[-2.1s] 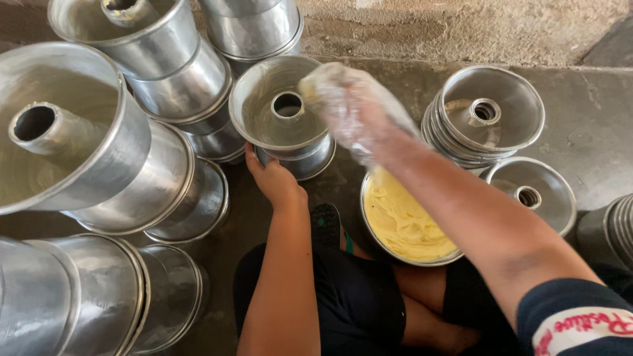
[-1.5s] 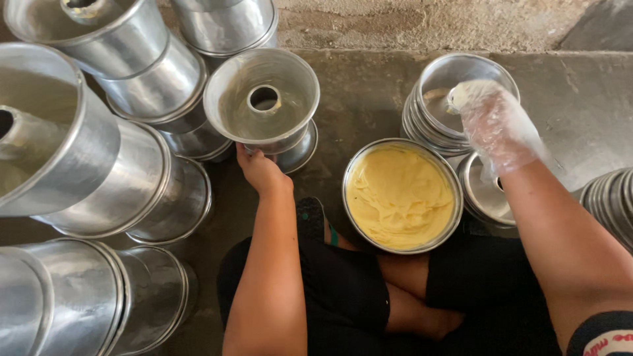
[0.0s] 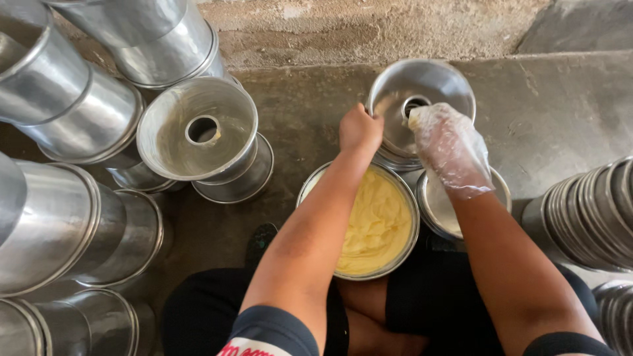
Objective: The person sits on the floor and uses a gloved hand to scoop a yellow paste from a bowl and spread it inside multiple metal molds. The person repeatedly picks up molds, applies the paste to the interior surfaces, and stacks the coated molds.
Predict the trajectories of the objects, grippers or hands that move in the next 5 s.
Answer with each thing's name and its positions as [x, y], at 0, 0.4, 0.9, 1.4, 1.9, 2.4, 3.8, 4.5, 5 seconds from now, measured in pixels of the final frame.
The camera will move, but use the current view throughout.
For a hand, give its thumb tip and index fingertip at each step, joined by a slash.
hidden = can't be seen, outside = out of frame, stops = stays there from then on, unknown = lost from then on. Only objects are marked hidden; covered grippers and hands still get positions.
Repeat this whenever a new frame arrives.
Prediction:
metal tube cake mold: [420, 107] [404, 130] [350, 237] [317, 215] [277, 196] [285, 186] [333, 234] [292, 225] [314, 238]
left hand: [377, 114]/[367, 114] [360, 152]/[344, 154] [358, 269]/[314, 221] [310, 209]/[301, 196] [278, 209]/[264, 185] [215, 199]/[248, 173] [275, 200]/[304, 199] [243, 218]/[269, 203] [259, 199]/[289, 196]
right hand: [422, 129]/[411, 122] [397, 149]/[393, 133] unknown

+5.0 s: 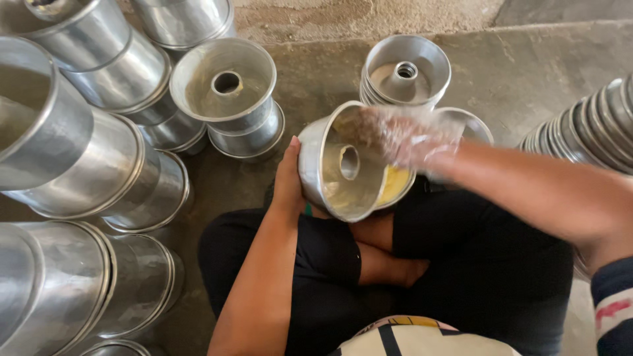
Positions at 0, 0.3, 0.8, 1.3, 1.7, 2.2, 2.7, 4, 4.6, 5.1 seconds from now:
metal tube cake mold: [344, 161] [332, 151] [343, 137] [335, 154] [352, 178] [343, 159] [369, 147] [350, 151] [334, 149] [344, 161]
left hand: [293, 140]/[315, 142] [285, 148]/[308, 144] [269, 145]/[320, 133] [282, 147]/[307, 136] [309, 150]/[332, 155] [308, 148]/[326, 147] [359, 185]/[354, 165] [314, 154]/[336, 147] [283, 149]/[307, 132] [294, 147]/[322, 143]

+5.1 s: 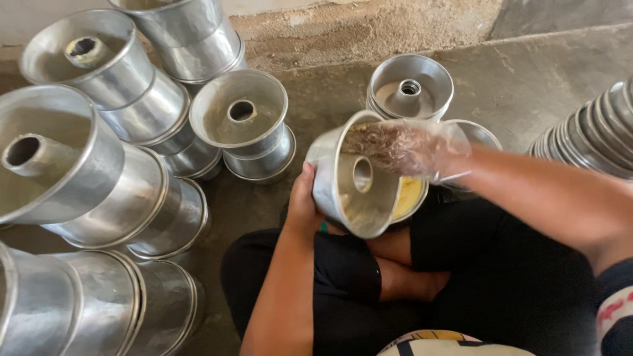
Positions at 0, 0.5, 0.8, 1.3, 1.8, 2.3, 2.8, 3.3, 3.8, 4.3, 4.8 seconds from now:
metal tube cake mold: [354, 174] [343, 145] [290, 82] [241, 86] [245, 92] [241, 95] stops
metal tube cake mold: [410, 88] [410, 88] [410, 88] [410, 88] [410, 88] [410, 88] [425, 88] [420, 79] [371, 168] [388, 166] [371, 172]
left hand: [305, 163]/[332, 157] [340, 170]/[329, 153] [322, 115]/[274, 67] [278, 104]/[255, 60] [285, 103]/[260, 59] [380, 107]/[378, 99] [385, 110]/[376, 109] [356, 94]/[363, 94] [324, 164]/[346, 165] [371, 192]/[360, 171] [364, 187]/[356, 168]
right hand: [382, 139]/[370, 140] [373, 156]/[359, 153] [369, 76]/[361, 71] [336, 97]/[324, 87] [334, 113]/[327, 100] [425, 106]/[420, 101] [426, 102]/[424, 106] [428, 95]/[420, 95] [365, 179]/[358, 162] [382, 145]/[362, 146] [369, 157]/[365, 143]

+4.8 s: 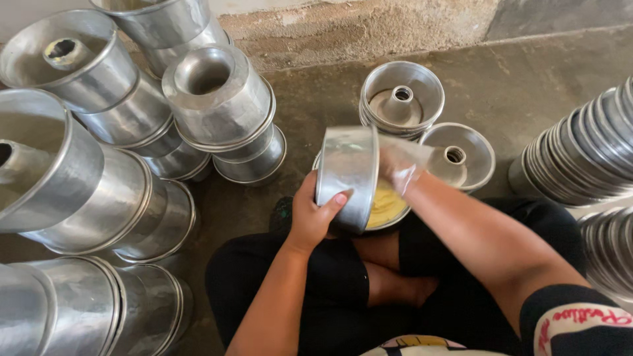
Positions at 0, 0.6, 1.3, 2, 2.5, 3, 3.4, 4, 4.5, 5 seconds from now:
metal tube cake mold: [348, 178] [304, 150] [311, 160] [334, 178] [323, 175] [335, 155] [329, 168] [347, 167] [344, 177] [329, 172]
left hand: [342, 193]/[335, 173] [240, 173]/[268, 148] [249, 177]/[274, 154] [277, 171]/[303, 163] [288, 178]/[305, 173] [298, 178]/[310, 156] [284, 176]/[310, 162] [299, 172]/[328, 165] [297, 171]/[324, 163] [262, 167]/[297, 152]
right hand: [351, 160]/[347, 146] [374, 166]/[362, 165] [332, 193]/[317, 188] [351, 162]/[336, 159] [332, 199]/[317, 192] [352, 174]/[335, 174] [342, 196]/[326, 194] [331, 189]/[317, 180] [339, 150]/[323, 147] [344, 184]/[325, 185]

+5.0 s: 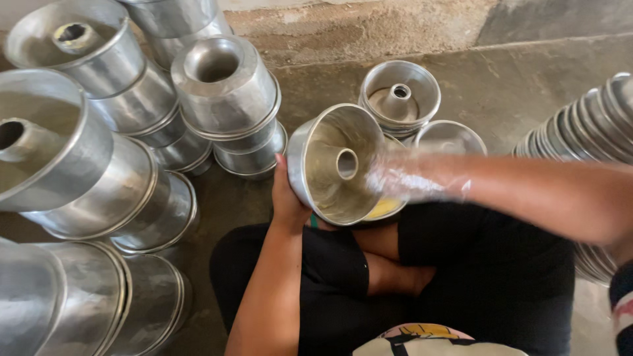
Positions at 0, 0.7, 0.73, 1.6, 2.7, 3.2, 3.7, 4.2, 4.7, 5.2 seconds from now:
metal tube cake mold: [337, 164] [337, 161] [336, 161] [294, 84] [212, 36] [197, 38] stops
metal tube cake mold: [401, 93] [401, 93] [401, 93] [401, 93] [401, 93] [401, 93] [413, 82] [373, 111] [434, 77] [406, 99]
metal tube cake mold: hidden hidden hidden hidden hidden hidden hidden [334, 127] [350, 132] [342, 125]
left hand: [275, 156]/[308, 144] [277, 162]/[307, 147] [277, 164]/[306, 148] [237, 160]/[248, 130] [182, 104]/[172, 82] [315, 104]/[321, 98] [344, 143]/[351, 143] [334, 136]/[334, 132] [313, 138]/[313, 128] [296, 133]/[308, 116]
right hand: [357, 171]/[338, 173] [373, 164]/[352, 165] [369, 173]/[349, 173] [320, 87]/[304, 84] [274, 7]/outside [414, 113]/[400, 101] [412, 102]/[405, 103] [392, 118]/[384, 120] [442, 88]/[431, 86] [411, 113]/[405, 106]

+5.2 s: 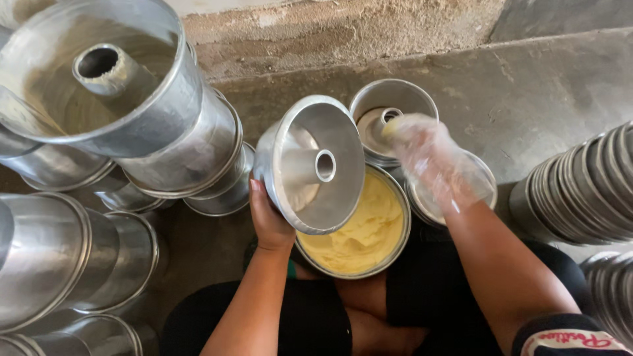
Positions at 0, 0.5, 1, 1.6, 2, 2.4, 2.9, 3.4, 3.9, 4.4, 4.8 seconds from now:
metal tube cake mold: [311, 164] [293, 167] [301, 180] [312, 189] [312, 187] [326, 204] [305, 194] [326, 208] [317, 193] [331, 197] [307, 195]
left hand: [251, 181]/[270, 153] [230, 192]/[241, 157] [250, 194]/[260, 172] [234, 203]/[265, 173] [258, 219]/[268, 185] [259, 193]/[286, 180] [256, 200]/[266, 182] [265, 182]/[289, 179] [285, 204]/[281, 183] [299, 227]/[305, 192] [248, 202]/[273, 178]
right hand: [400, 136]/[393, 126] [364, 196]/[348, 189] [393, 204]/[387, 200] [319, 245]/[312, 233] [275, 253]/[265, 223] [321, 205]/[313, 178] [302, 266]/[293, 244] [339, 170]/[328, 148] [322, 203]/[308, 182] [349, 191]/[323, 172] [322, 230]/[304, 212]

